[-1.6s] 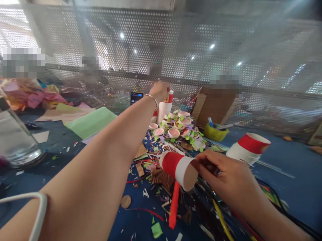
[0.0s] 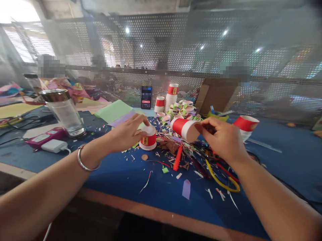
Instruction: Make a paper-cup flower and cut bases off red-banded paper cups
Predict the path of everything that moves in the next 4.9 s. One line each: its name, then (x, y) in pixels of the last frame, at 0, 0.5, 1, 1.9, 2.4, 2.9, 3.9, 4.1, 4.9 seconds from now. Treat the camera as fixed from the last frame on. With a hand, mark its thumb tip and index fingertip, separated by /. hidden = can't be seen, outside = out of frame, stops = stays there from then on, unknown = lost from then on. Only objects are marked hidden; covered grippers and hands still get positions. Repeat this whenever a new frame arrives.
red-banded paper cup: (185, 129) (185, 122) (183, 130) (184, 135) (188, 130) (193, 163) (185, 132) (183, 125) (180, 117)
scissors with yellow and red handles: (215, 170) (215, 170) (215, 170) (227, 166) (211, 136) (196, 137) (233, 132) (229, 136) (202, 151)
left hand: (148, 131)/(150, 127) (186, 126)/(172, 118) (172, 129)/(178, 123) (180, 137)/(183, 131) (180, 136)/(179, 125) (197, 169)/(187, 148) (177, 128)/(171, 128) (179, 129)/(170, 124) (180, 127)/(166, 116)
right hand: (196, 125)/(198, 128) (195, 124)/(197, 125) (193, 148)/(197, 149) (217, 167)/(220, 157) (196, 135)/(200, 128) (186, 141)/(190, 128) (238, 128)/(214, 129) (225, 133)/(208, 137) (194, 146)/(191, 155)

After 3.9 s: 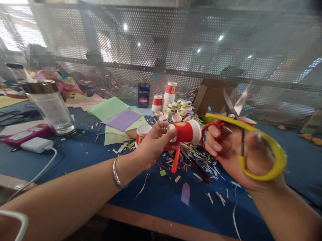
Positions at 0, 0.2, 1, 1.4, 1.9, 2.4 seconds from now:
red-banded paper cup: (185, 132) (183, 125) (180, 116) (182, 117) (183, 119) (192, 124)
scissors with yellow and red handles: (240, 133) (234, 137) (204, 152) stops
left hand: (177, 128)/(170, 127) (179, 128)/(168, 123) (180, 126)/(166, 114) (179, 129)/(168, 117) (176, 130)/(171, 118) (187, 138)/(177, 125)
right hand: (252, 128)/(218, 129) (233, 133)/(211, 138) (196, 147)/(192, 157) (194, 146)/(192, 159) (194, 144)/(193, 161) (195, 140)/(192, 157)

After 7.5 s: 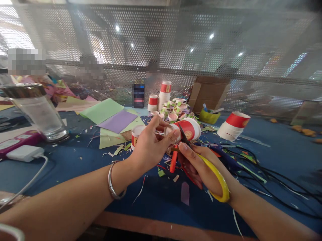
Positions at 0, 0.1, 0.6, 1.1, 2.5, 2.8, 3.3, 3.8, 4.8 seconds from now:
left hand: (180, 130)/(169, 130) (181, 131)/(169, 131) (183, 132)/(171, 131) (182, 136)/(173, 129) (181, 140)/(181, 129) (179, 141)/(183, 134) (186, 134)/(169, 131) (186, 143)/(173, 133) (176, 142)/(177, 133)
right hand: (178, 144)/(185, 168) (177, 145)/(184, 168) (180, 144)/(186, 169) (181, 145)/(185, 169) (182, 146)/(186, 172) (180, 144)/(185, 171) (179, 147)/(188, 170) (180, 149)/(188, 174) (179, 148)/(187, 175)

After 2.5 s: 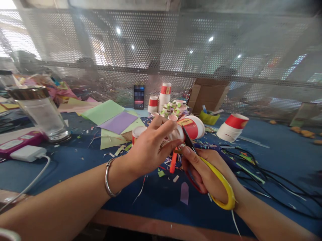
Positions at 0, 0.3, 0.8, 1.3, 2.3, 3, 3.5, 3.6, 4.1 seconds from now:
left hand: (180, 141)/(181, 130) (178, 142)/(182, 135) (185, 135)/(168, 132) (185, 144)/(173, 134) (176, 143)/(176, 134) (181, 135)/(169, 130) (180, 143)/(175, 132) (179, 143)/(176, 132) (179, 145)/(176, 126)

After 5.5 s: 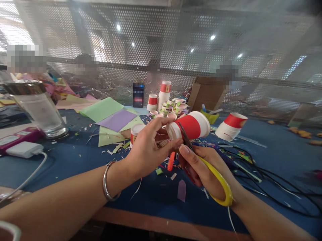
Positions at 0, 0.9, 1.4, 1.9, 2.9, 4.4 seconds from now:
left hand: (183, 143)/(174, 122) (183, 136)/(168, 130) (181, 139)/(169, 128) (181, 144)/(173, 132) (182, 137)/(170, 131) (180, 142)/(174, 131)

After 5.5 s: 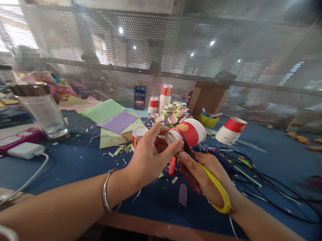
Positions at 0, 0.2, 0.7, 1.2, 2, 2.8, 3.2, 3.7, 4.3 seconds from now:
red-banded paper cup: (188, 133) (188, 133) (189, 134) (189, 135) (189, 132) (193, 144) stops
left hand: (186, 144)/(173, 137) (186, 144)/(173, 136) (185, 143)/(174, 138) (185, 143)/(174, 138) (188, 141)/(175, 137) (182, 137)/(173, 127) (181, 136)/(171, 124) (185, 145)/(172, 129) (183, 148)/(175, 133)
right hand: (177, 155)/(187, 178) (177, 154)/(187, 176) (175, 154)/(187, 177) (175, 153)/(186, 175) (176, 152)/(186, 174) (175, 152)/(186, 168) (176, 154)/(189, 168) (174, 154)/(173, 154) (177, 151)/(179, 162)

